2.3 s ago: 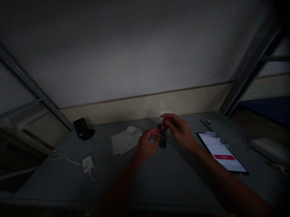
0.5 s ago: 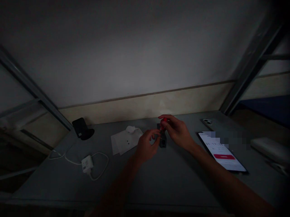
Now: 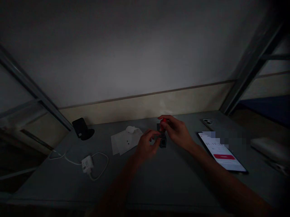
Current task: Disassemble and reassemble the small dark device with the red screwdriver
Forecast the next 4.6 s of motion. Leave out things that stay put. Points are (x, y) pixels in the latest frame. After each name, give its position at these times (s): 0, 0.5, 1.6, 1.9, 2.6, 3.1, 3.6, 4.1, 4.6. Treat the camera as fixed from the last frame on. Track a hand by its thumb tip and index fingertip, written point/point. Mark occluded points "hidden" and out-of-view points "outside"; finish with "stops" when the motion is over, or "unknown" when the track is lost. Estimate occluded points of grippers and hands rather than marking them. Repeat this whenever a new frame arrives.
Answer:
left hand: (160, 139)/(161, 136) (159, 138)/(160, 137) (160, 142)/(160, 138) (161, 144)/(160, 139) (165, 144)/(161, 134) stops
right hand: (162, 123)/(158, 119) (163, 123)/(159, 119) (163, 126)/(156, 124) (160, 128)/(156, 124) (165, 123)/(156, 115) (165, 120)/(157, 120) (160, 126)/(161, 123) stops

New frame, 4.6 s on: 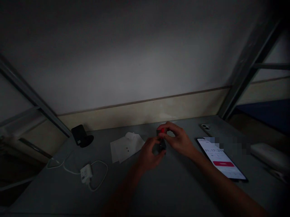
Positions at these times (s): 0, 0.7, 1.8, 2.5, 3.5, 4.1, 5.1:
red screwdriver: (162, 131) (163, 130) (175, 124) (177, 122) (176, 124) (164, 130) (161, 132)
left hand: (165, 152)/(161, 144) (163, 151)/(162, 143) (161, 148)/(158, 137) (152, 138)/(154, 145) (127, 148)/(128, 149) (150, 141)/(152, 143) (153, 141)/(155, 143)
right hand: (160, 134)/(159, 132) (163, 131)/(159, 128) (175, 120)/(172, 118) (177, 119)/(175, 117) (179, 119)/(176, 116) (167, 127)/(165, 124) (160, 134)/(158, 132)

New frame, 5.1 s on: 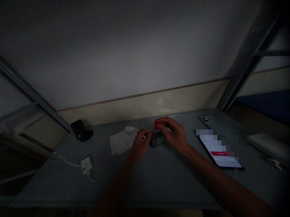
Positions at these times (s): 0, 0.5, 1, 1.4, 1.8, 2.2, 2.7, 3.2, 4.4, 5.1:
red screwdriver: (158, 124) (157, 126) (155, 128) (153, 132) (152, 129) (152, 127) (154, 128) (155, 127) (172, 119) (168, 118)
left hand: (151, 134)/(153, 136) (153, 138)/(154, 140) (153, 138)/(154, 140) (153, 138)/(154, 139) (153, 138)/(154, 136) (153, 138)/(154, 136) (153, 138)/(154, 136) (149, 137)/(152, 135) (130, 138)/(130, 141) (148, 128)/(150, 131)
right hand: (157, 126)/(155, 124) (156, 127)/(154, 125) (155, 130)/(152, 128) (153, 132)/(149, 130) (154, 129)/(149, 126) (153, 130)/(149, 125) (153, 130)/(152, 126) (154, 129)/(154, 125) (173, 112)/(172, 111) (169, 115)/(170, 113)

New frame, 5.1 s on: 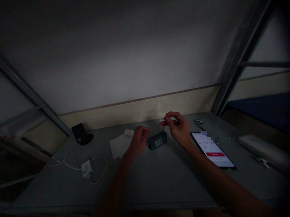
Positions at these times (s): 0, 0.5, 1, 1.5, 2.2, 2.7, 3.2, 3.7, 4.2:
red screwdriver: (166, 120) (171, 116) (170, 117) (170, 117) (168, 119) (167, 119) stops
left hand: (148, 130)/(150, 132) (164, 127)/(166, 128) (163, 127)/(164, 128) (163, 127)/(165, 129) (163, 127)/(165, 130) (164, 136)/(166, 132) (164, 139)/(167, 133) stops
right hand: (167, 117)/(168, 115) (174, 113)/(176, 111) (171, 114)/(173, 113) (171, 115)/(173, 114) (168, 116)/(170, 116) (166, 118)/(167, 117) (165, 119)/(165, 118) (163, 120)/(163, 119) (163, 121)/(162, 120)

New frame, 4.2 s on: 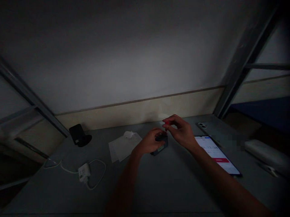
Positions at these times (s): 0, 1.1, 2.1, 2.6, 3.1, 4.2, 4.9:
red screwdriver: (167, 123) (167, 124) (169, 126) (175, 121) (171, 122) stops
small dark device: (160, 144) (161, 143) (163, 143) (165, 136) (165, 138) stops
left hand: (164, 143)/(167, 135) (165, 144)/(169, 136) (160, 136)/(163, 133) (166, 136)/(168, 138) (166, 136)/(169, 131) (170, 138)/(169, 133) (170, 138)/(169, 134)
right hand: (164, 125)/(164, 123) (166, 122)/(166, 122) (169, 122)/(168, 123) (176, 117)/(177, 114) (171, 119)/(173, 116) (169, 120)/(169, 118) (170, 120)/(169, 122)

